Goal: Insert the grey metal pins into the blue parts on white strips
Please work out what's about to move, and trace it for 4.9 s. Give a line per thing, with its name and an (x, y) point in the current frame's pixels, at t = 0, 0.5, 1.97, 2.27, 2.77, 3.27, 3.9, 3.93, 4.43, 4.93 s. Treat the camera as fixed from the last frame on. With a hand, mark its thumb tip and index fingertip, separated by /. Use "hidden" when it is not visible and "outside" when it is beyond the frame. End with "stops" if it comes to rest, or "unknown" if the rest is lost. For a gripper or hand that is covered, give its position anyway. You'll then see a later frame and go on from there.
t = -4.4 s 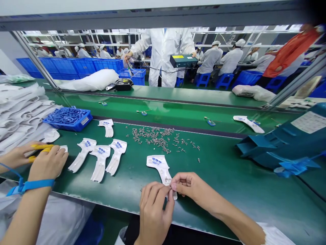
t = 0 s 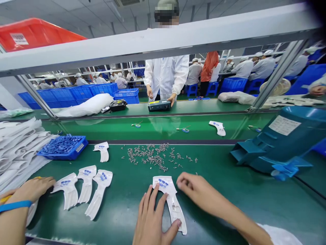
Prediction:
left hand: (170, 217)/(167, 193) (170, 215)/(167, 192) (97, 198)/(115, 193) (154, 193)/(157, 189) (178, 197)/(187, 198) (176, 197)/(183, 196) (174, 190)/(178, 200) (174, 190)/(178, 200) (169, 200)/(170, 203) (169, 198)/(170, 203)
right hand: (181, 181)/(179, 183) (198, 174)/(194, 176) (179, 190)/(178, 192) (181, 187)/(180, 187) (184, 192)/(184, 192) (182, 191)/(182, 192) (182, 193)/(177, 192) (182, 192)/(177, 192) (257, 136)/(256, 138) (276, 122)/(268, 122)

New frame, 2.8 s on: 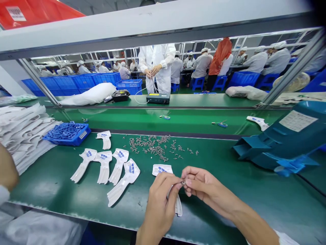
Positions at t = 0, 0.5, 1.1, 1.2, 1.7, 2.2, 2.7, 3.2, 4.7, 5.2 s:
small grey metal pin: (183, 182) (181, 182) (176, 179) (176, 179) hidden hidden hidden hidden hidden hidden
left hand: (178, 185)/(186, 187) (176, 185)/(182, 184) (174, 179)/(177, 188) (174, 179)/(177, 188) (168, 187)/(168, 190) (168, 186)/(169, 190) (169, 189)/(169, 194) (169, 188)/(169, 195) (167, 190)/(169, 195) (166, 190)/(169, 194)
right hand: (184, 180)/(184, 181) (182, 180)/(182, 181) (182, 181)/(177, 180) (182, 181)/(177, 180) (265, 131)/(264, 133) (288, 117)/(279, 116) (199, 154)/(194, 154) (203, 153)/(199, 155) (193, 154)/(192, 155) (191, 162)/(189, 166)

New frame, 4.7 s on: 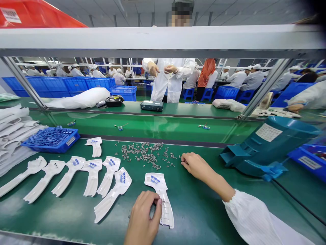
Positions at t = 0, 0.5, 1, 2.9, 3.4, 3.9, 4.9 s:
white plastic strip with blue parts: (162, 195) (160, 195) (159, 194) (189, 131) stops
white plastic strip with blue parts: (116, 191) (116, 191) (116, 191) hidden (159, 197) (159, 205) (161, 204)
left hand: (159, 200)/(161, 206) (158, 200)/(161, 205) (170, 216)/(165, 189) unknown
right hand: (185, 161)/(184, 163) (182, 171)/(181, 174) (168, 199)/(169, 206) (182, 163)/(183, 166) (161, 206)/(164, 212) (157, 211)/(162, 215) (163, 208)/(166, 218)

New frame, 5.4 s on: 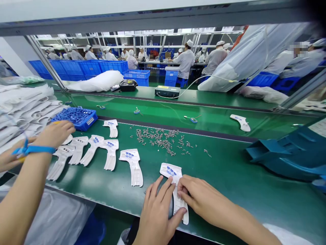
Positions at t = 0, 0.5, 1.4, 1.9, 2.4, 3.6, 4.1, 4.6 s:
white plastic strip with blue parts: (176, 187) (182, 185) (181, 186) (180, 185) (186, 188) (212, 108) (241, 114) (241, 114)
white plastic strip with blue parts: (134, 165) (134, 165) (134, 165) (134, 165) (134, 165) hidden hidden (170, 180)
left hand: (179, 208)/(178, 185) (177, 206)/(176, 186) (178, 202)/(176, 184) stops
right hand: (180, 190)/(183, 198) (183, 184)/(183, 187) (188, 189)/(188, 195) (185, 193)/(185, 198) (181, 194)/(184, 189) (195, 122)/(195, 119) (187, 144)/(186, 145) (189, 142)/(184, 142)

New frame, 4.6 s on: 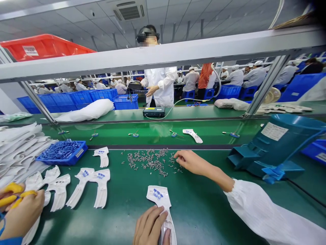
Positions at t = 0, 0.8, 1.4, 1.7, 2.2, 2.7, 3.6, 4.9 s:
white plastic strip with blue parts: (163, 206) (163, 209) (162, 210) (161, 210) (161, 208) (168, 183) (156, 198) (171, 200)
left hand: (162, 223)/(166, 212) (160, 217)/(164, 217) (170, 237)/(164, 206) (171, 238)/(165, 207) (168, 233)/(161, 206) (146, 218)/(146, 197) (159, 200)/(164, 200) (173, 222)/(161, 198)
right hand: (178, 161)/(174, 162) (162, 210)/(163, 217) (167, 215)/(170, 223) (168, 216)/(171, 224) (169, 215)/(172, 218) (172, 185)/(179, 185) (182, 179)/(178, 180) (175, 160)/(172, 160)

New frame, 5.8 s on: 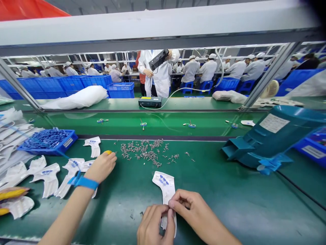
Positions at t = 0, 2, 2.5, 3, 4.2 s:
white plastic strip with blue parts: (168, 194) (198, 123) stops
white plastic strip with blue parts: (91, 170) (114, 184) (135, 185) (165, 186) (153, 190)
left hand: (167, 210)/(171, 211) (129, 211)/(131, 201) unknown
right hand: (167, 201)/(171, 212) (191, 144)/(186, 145) (196, 160)/(195, 161) (169, 217)/(172, 212) (163, 193)/(164, 198)

